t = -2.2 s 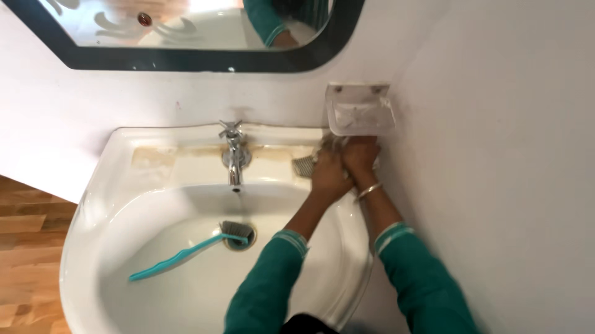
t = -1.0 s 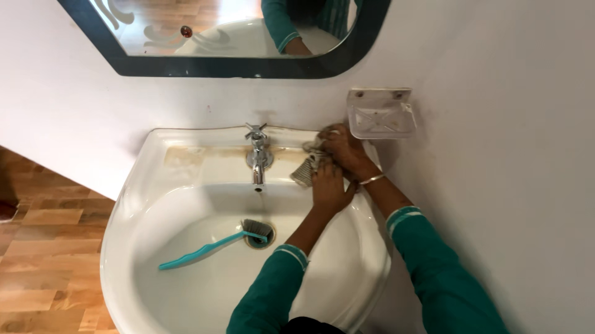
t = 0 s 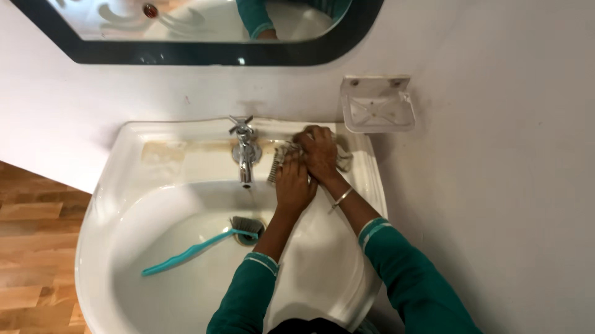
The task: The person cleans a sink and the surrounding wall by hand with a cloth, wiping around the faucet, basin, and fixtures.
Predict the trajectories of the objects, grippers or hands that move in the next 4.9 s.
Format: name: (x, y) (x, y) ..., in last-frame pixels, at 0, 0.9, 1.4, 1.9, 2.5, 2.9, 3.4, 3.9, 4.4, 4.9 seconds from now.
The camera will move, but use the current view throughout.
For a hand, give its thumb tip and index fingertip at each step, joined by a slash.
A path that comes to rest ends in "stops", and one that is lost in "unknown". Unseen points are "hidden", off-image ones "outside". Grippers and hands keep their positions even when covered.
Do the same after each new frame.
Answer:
beige checked cleaning cloth: (302, 152) (308, 164) (275, 185) (198, 145) (190, 143) (187, 153) (184, 168) (137, 177) (154, 153) (147, 168)
left hand: (314, 177)/(302, 158) (334, 187)/(322, 173) (271, 207)/(277, 200) (189, 165)/(194, 149) (198, 167)/(198, 150) (201, 184)/(196, 167) (202, 205)/(197, 182) (148, 207)/(135, 181) (162, 177)/(159, 156) (143, 187)/(146, 174)
right hand: (300, 148)/(296, 141) (312, 166)/(311, 152) (285, 190)/(276, 183) (213, 170)/(202, 145) (214, 166)/(201, 147) (207, 169)/(195, 156) (201, 179)/(193, 166) (125, 196)/(123, 181) (147, 159)/(146, 153) (144, 178)/(147, 170)

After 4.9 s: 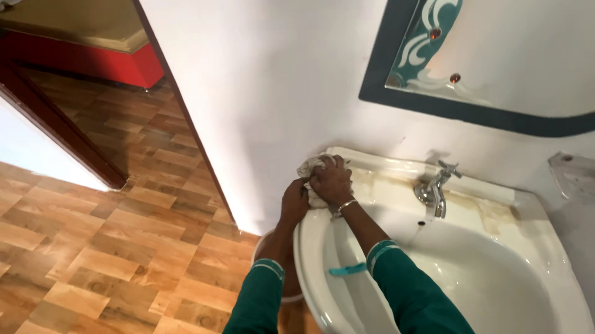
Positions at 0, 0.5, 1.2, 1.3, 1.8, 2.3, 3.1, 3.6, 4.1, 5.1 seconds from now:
beige checked cleaning cloth: (314, 174) (299, 220) outside outside outside (362, 328) (488, 324) outside (508, 261) (469, 208)
left hand: (304, 189)/(308, 179) (288, 235)/(285, 224) outside outside outside outside outside outside (550, 318)/(524, 279) (506, 234)/(495, 206)
right hand: (313, 181)/(314, 176) (291, 232)/(289, 217) outside outside outside outside outside outside (530, 268)/(529, 265) (480, 198)/(482, 195)

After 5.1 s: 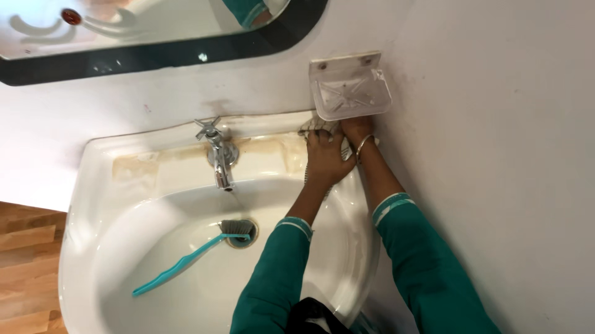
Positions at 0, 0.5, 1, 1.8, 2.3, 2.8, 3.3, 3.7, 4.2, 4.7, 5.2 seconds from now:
beige checked cleaning cloth: (327, 131) (340, 145) (330, 132) (338, 137) (356, 175) (353, 263) outside outside outside outside (125, 266)
left hand: (355, 155)/(338, 127) (365, 185)/(354, 152) (362, 164)/(340, 125) (360, 167)/(346, 138) (358, 207)/(358, 185) (350, 308)/(351, 280) outside outside outside outside (124, 276)/(111, 253)
right hand: (343, 109)/(346, 103) (358, 147)/(359, 145) (341, 126)/(341, 111) (360, 143)/(356, 131) (380, 195)/(377, 181) (375, 274)/(372, 262) outside outside outside/(314, 330) outside (119, 306)/(78, 292)

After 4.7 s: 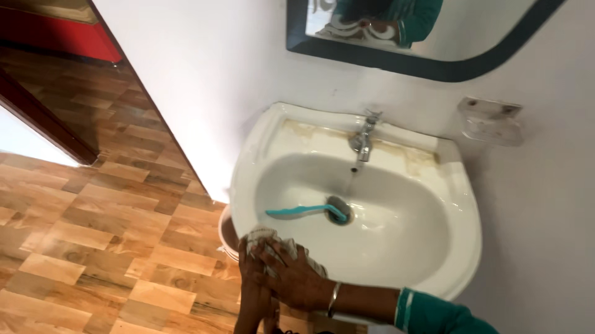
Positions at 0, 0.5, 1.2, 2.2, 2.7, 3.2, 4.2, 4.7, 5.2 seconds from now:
beige checked cleaning cloth: (274, 247) (253, 180) (270, 127) (268, 143) (275, 137) (274, 123) (261, 255) (240, 169) (278, 118)
left hand: (263, 266)/(259, 241) (242, 191)/(240, 172) (265, 130)/(257, 113) (260, 145)/(261, 137) (270, 143)/(270, 131) (268, 124)/(269, 117) (249, 265)/(253, 253) (235, 177)/(229, 166) (289, 123)/(291, 112)
right hand: (271, 295)/(249, 274) (242, 201)/(229, 177) (266, 132)/(263, 115) (263, 149)/(265, 131) (268, 137)/(270, 124) (268, 120)/(273, 112) (271, 279)/(253, 256) (246, 183)/(244, 166) (293, 125)/(293, 110)

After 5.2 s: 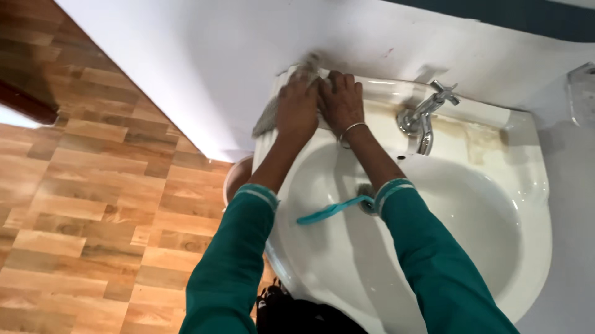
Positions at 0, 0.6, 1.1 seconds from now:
beige checked cleaning cloth: (296, 91) (355, 96) (349, 82)
left hand: (311, 98)/(314, 81) (376, 108)/(384, 89) (337, 106)/(330, 84)
right hand: (317, 100)/(317, 79) (377, 111)/(388, 89) (344, 96)/(336, 83)

